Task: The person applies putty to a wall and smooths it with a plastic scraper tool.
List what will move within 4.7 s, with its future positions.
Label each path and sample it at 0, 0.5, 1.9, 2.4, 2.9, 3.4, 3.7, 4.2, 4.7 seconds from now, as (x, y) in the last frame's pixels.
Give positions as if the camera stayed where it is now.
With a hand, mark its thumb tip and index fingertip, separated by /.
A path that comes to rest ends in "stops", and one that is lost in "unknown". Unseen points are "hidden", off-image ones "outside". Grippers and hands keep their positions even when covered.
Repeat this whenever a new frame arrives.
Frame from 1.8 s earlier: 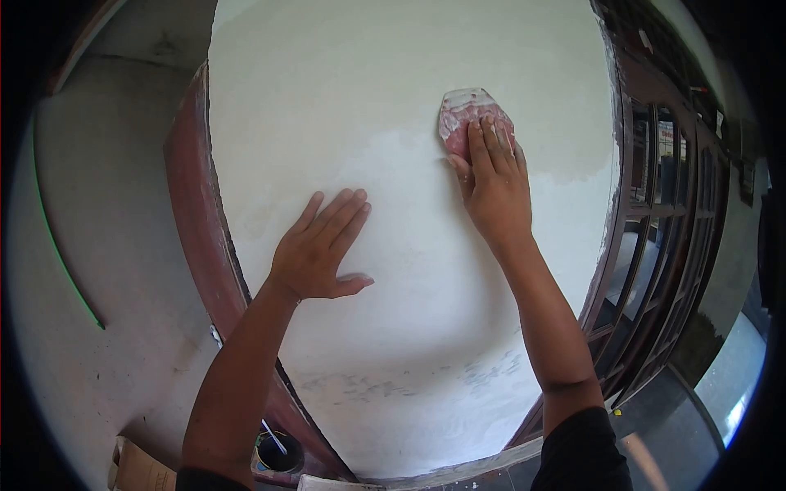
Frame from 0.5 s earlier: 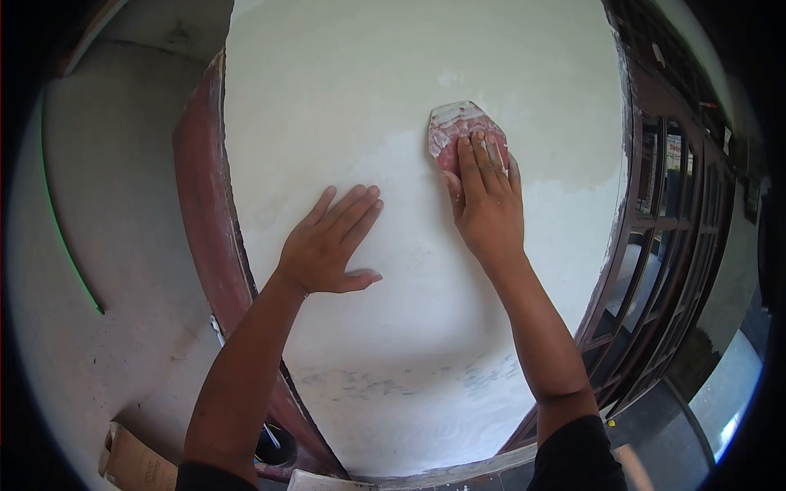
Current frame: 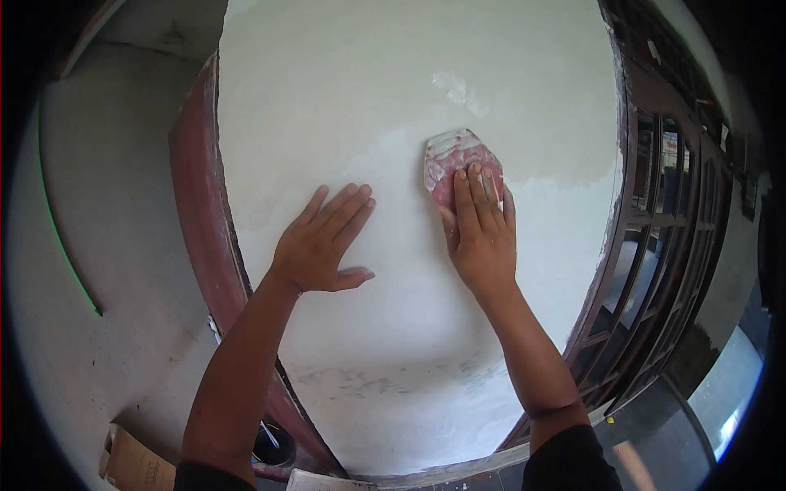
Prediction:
red plastic putty scraper: (462, 168) (390, 411) outside outside outside outside outside outside (343, 483)
left hand: (367, 269)/(368, 203) (330, 434)/(292, 397) outside outside outside outside outside outside outside
right hand: (441, 209)/(464, 173) (421, 406)/(406, 412) outside outside outside outside outside outside (361, 474)/(346, 470)

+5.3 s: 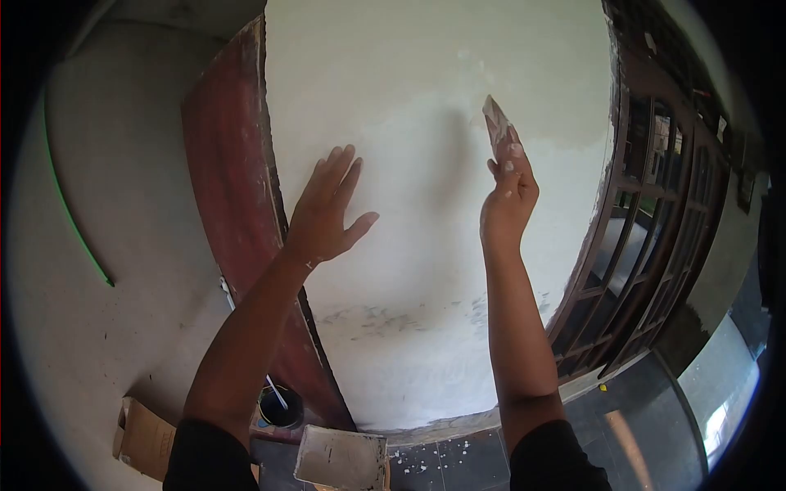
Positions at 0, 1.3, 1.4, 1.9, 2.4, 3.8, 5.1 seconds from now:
red plastic putty scraper: (500, 130) (467, 122) (464, 133) (464, 146) (461, 136) (472, 167) (491, 136)
left hand: (369, 214)/(358, 163) (388, 216)/(390, 163) (386, 216)/(390, 163) unknown
right hand: (509, 150)/(504, 135) (445, 149)/(457, 124) (445, 158)/(456, 132) (443, 171)/(456, 146) (440, 165)/(452, 139) (463, 195)/(474, 173) (494, 145)/(497, 151)

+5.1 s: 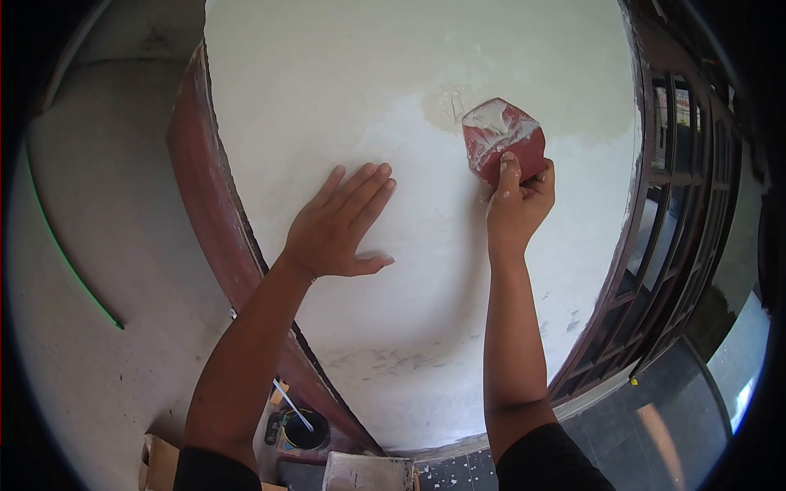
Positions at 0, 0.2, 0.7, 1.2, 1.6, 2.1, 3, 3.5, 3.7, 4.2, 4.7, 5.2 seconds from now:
red plastic putty scraper: (504, 142) (507, 153) (502, 157) (507, 151) (503, 143) (479, 139) (456, 125) (474, 124) (453, 116) (493, 100) (434, 205) (445, 159)
right hand: (509, 153)/(513, 161) (515, 163)/(517, 169) (512, 164)/(515, 170) (514, 162)/(519, 167) (513, 155)/(515, 159) (494, 157)/(496, 164) (455, 160)/(460, 121) (486, 169)/(478, 117) (453, 150)/(456, 109) (499, 149)/(498, 95) (444, 233)/(444, 188) (449, 192)/(449, 149)

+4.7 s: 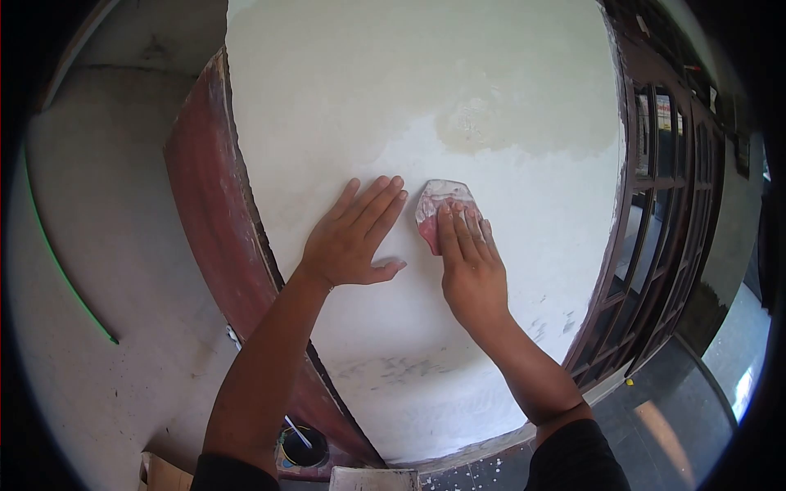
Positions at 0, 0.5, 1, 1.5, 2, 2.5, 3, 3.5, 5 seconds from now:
red plastic putty scraper: (446, 215) (455, 173) (499, 122) (534, 133) (488, 120) (536, 128) (506, 125) (524, 132) (510, 128)
right hand: (455, 240)/(455, 199) (458, 202)/(459, 164) (515, 123)/(523, 111) (540, 129)/(545, 123) (511, 120)/(520, 114) (544, 126)/(550, 119) (523, 125)/(529, 117) (534, 130)/(539, 123) (535, 129)/(539, 121)

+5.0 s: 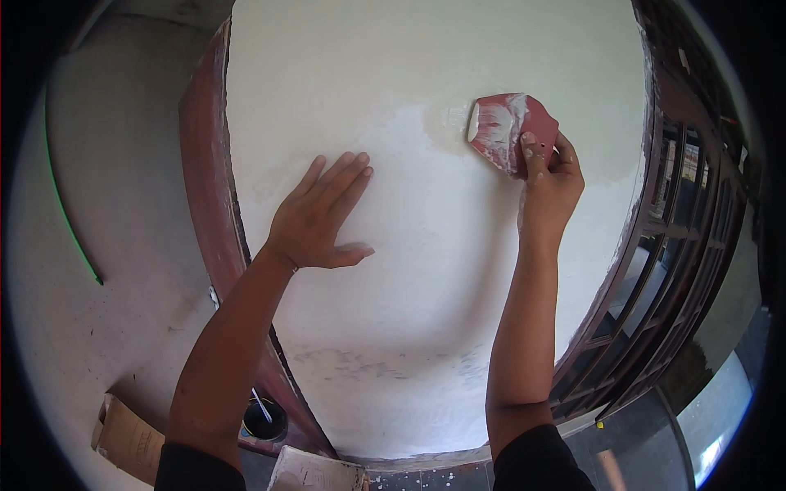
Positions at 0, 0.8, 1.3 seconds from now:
red plastic putty scraper: (512, 134) (552, 147) (498, 128)
right hand: (540, 139)/(547, 132) (561, 147)/(571, 143) (515, 169)/(509, 136)

